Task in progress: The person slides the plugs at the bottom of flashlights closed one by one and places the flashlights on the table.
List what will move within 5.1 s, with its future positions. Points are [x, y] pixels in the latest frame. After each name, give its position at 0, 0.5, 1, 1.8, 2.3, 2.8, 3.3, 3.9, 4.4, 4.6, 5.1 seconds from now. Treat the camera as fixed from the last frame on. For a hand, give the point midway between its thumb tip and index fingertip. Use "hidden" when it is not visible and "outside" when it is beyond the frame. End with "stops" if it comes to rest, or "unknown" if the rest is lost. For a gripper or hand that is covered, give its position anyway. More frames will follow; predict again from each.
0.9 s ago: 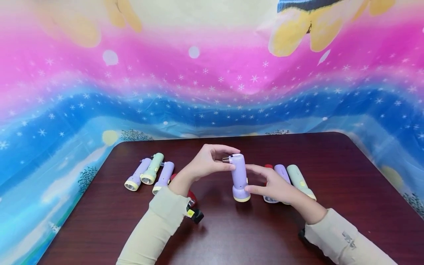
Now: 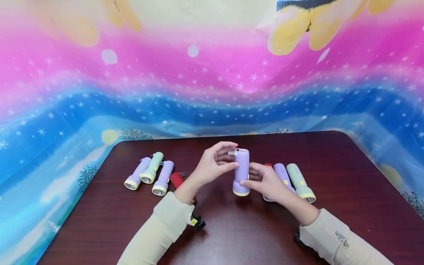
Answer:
purple flashlight with yellow rim: [242, 172] [244, 167] [242, 166] [242, 169] [242, 169] [242, 170] [243, 171] [246, 163] [245, 161] stops
right hand: [242, 175] [243, 169] [242, 169] [241, 172] [241, 172] [241, 172] [242, 173] [247, 165] [246, 162] [245, 163] [252, 163]

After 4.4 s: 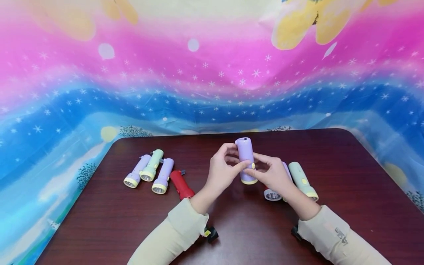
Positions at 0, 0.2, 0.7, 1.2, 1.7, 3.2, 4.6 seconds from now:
purple flashlight with yellow rim: [246, 160] [246, 160] [245, 159] [243, 160] [247, 164] [256, 177] [255, 180]
left hand: [247, 155] [248, 155] [245, 153] [243, 153] [247, 156] [258, 171] [255, 173]
right hand: [247, 161] [247, 162] [254, 162] [277, 164] [278, 173] unknown

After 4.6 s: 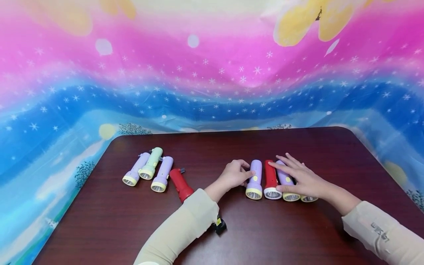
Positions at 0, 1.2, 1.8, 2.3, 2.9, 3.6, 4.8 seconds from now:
all-red flashlight: [182, 185] [182, 185] [182, 185] [183, 187] [187, 184] [188, 184] [189, 178]
left hand: [255, 172] [211, 156] [182, 162] [177, 174] [185, 174] [189, 174] [191, 170]

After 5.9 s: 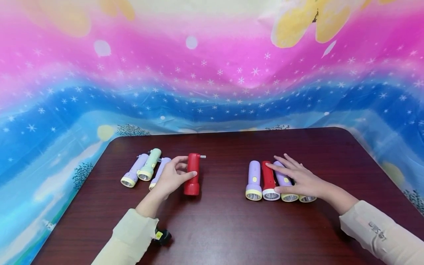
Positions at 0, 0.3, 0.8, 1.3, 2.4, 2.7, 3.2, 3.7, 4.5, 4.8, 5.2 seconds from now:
all-red flashlight: [193, 174] [196, 174] [201, 173] [208, 173] [222, 172] [225, 170] [231, 170] [235, 171] [237, 171] stops
left hand: [194, 166] [197, 164] [202, 163] [210, 163] [223, 162] [226, 161] [231, 161] [235, 161] [238, 161] stops

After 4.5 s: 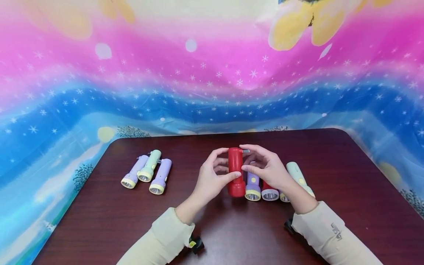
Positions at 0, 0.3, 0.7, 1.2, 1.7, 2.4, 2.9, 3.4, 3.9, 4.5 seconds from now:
all-red flashlight: [236, 172] [237, 171] [238, 170] [238, 171] [238, 173] [240, 174] [238, 175] [235, 175] [233, 171] [226, 167]
left hand: [237, 161] [237, 160] [240, 160] [240, 160] [240, 162] [241, 163] [239, 164] [236, 165] [233, 161] [227, 155]
right hand: [244, 158] [243, 158] [244, 158] [244, 158] [243, 160] [243, 161] [240, 161] [239, 161] [244, 158] [268, 157]

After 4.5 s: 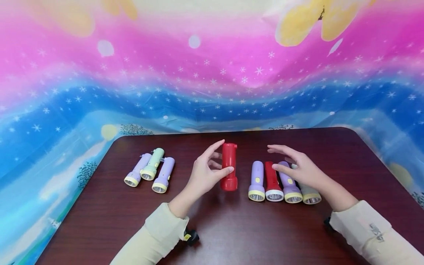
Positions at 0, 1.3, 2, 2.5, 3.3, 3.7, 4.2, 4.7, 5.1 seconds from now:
all-red flashlight: [229, 167] [235, 177] [237, 178] [239, 178] stops
left hand: [231, 155] [241, 166] [243, 167] [246, 168] [249, 169] [242, 165] [215, 155] [190, 153] [171, 155]
right hand: [273, 157] [277, 176] [275, 179] unknown

